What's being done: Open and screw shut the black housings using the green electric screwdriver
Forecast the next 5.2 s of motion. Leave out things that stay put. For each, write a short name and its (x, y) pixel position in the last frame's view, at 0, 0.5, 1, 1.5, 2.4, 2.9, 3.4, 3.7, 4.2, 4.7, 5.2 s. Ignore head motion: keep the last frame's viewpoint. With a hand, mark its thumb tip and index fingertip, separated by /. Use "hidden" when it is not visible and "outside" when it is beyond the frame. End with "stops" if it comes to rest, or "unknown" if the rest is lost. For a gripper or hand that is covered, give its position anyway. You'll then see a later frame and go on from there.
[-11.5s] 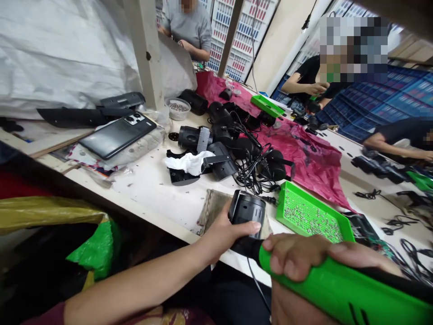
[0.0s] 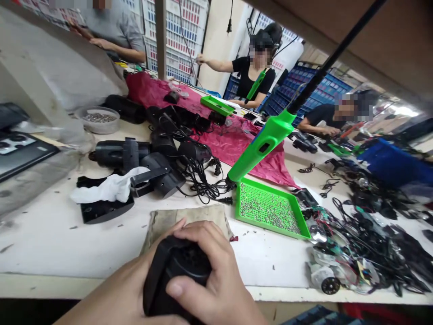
green electric screwdriver: (262, 146) (266, 156) (283, 178) (340, 232) (335, 234) (312, 261) hidden hidden hidden (256, 267) hidden
black cylindrical housing with bracket and cord: (179, 280) (175, 240) (171, 245) (179, 242) (187, 235) (188, 238) (187, 234) (190, 237) (188, 229) (186, 232) (184, 232)
left hand: (182, 318)/(183, 224) (181, 220)/(182, 215) (170, 226)/(180, 205) (182, 232)/(175, 203) (197, 230)/(184, 204) (196, 237)/(190, 211) (199, 231)/(192, 209) (203, 235)/(195, 211) (193, 225)/(182, 203) (194, 225)/(181, 204) (192, 227)/(181, 208)
right hand: (160, 308)/(171, 242) (280, 164)/(245, 166) (316, 203)/(254, 178) (334, 243)/(291, 191) (317, 240)/(277, 204) (345, 270)/(293, 215) (258, 241)/(234, 197) (283, 253)/(251, 205) unknown

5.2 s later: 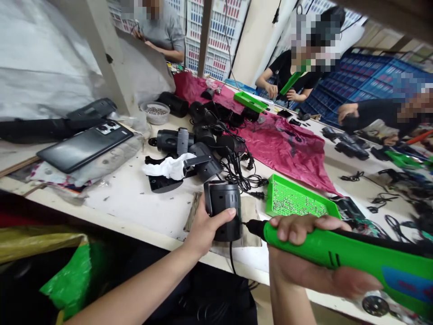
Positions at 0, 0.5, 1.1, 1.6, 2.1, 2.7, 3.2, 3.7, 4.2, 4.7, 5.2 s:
green electric screwdriver: (352, 259) hidden hidden (302, 253) (243, 135) stops
black cylindrical housing with bracket and cord: (224, 212) (225, 214) (225, 209) (226, 214) (233, 222) (220, 213) (220, 217) (217, 219) (214, 221) (214, 223) (216, 217)
left hand: (233, 208)/(221, 192) (235, 211)/(222, 191) (236, 211)/(225, 191) (233, 212)/(223, 190) (241, 238)/(215, 180) (221, 209)/(211, 182) unknown
right hand: (375, 284)/(319, 225) (343, 264)/(300, 279) (327, 283)/(284, 242) (356, 248)/(327, 256) (258, 210)/(249, 191) (232, 199)/(241, 176) (213, 213)/(236, 187) (209, 214)/(235, 189) (210, 217)/(237, 192) (214, 219)/(243, 195) (267, 189)/(290, 172)

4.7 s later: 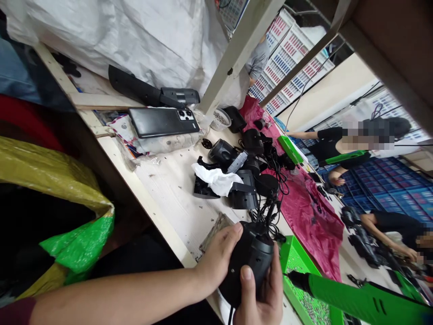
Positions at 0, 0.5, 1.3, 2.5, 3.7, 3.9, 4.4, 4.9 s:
green electric screwdriver: (365, 301) (365, 301) hidden outside outside outside outside (365, 230)
black cylindrical housing with bracket and cord: (247, 265) (250, 260) (254, 265) (253, 263) (252, 265) (251, 265) (249, 263) (256, 253)
left hand: (243, 220)/(249, 246) (267, 270)/(254, 231) (271, 271)/(256, 238) (268, 262)/(253, 234) (270, 265)/(249, 233) (269, 266)/(249, 232) (267, 261)/(246, 227) (270, 241)/(257, 230)
right hand: (249, 261)/(277, 249) (324, 270)/(348, 264) unknown

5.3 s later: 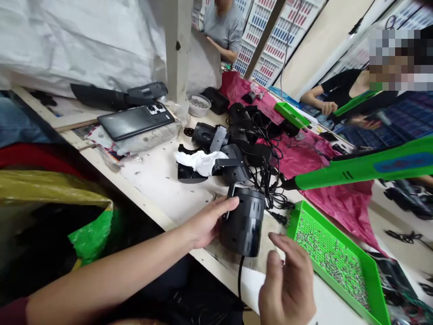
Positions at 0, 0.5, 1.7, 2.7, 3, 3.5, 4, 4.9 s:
black cylindrical housing with bracket and cord: (243, 220) (210, 208) (235, 236) (235, 237) (236, 239) (233, 235) (240, 233) (241, 237)
left hand: (242, 196)/(246, 201) (203, 179)/(218, 197) (238, 208)/(239, 205) (244, 210)/(242, 208) (246, 213)/(242, 208) (241, 208)/(244, 206) (227, 188)/(249, 203) (231, 194)/(253, 215)
right hand: (267, 251)/(270, 238) (225, 245)/(223, 251) (250, 217)/(246, 216) (252, 224)/(245, 220) (251, 224)/(246, 222) (248, 244)/(249, 218) (235, 239)/(264, 214) (233, 241)/(266, 218)

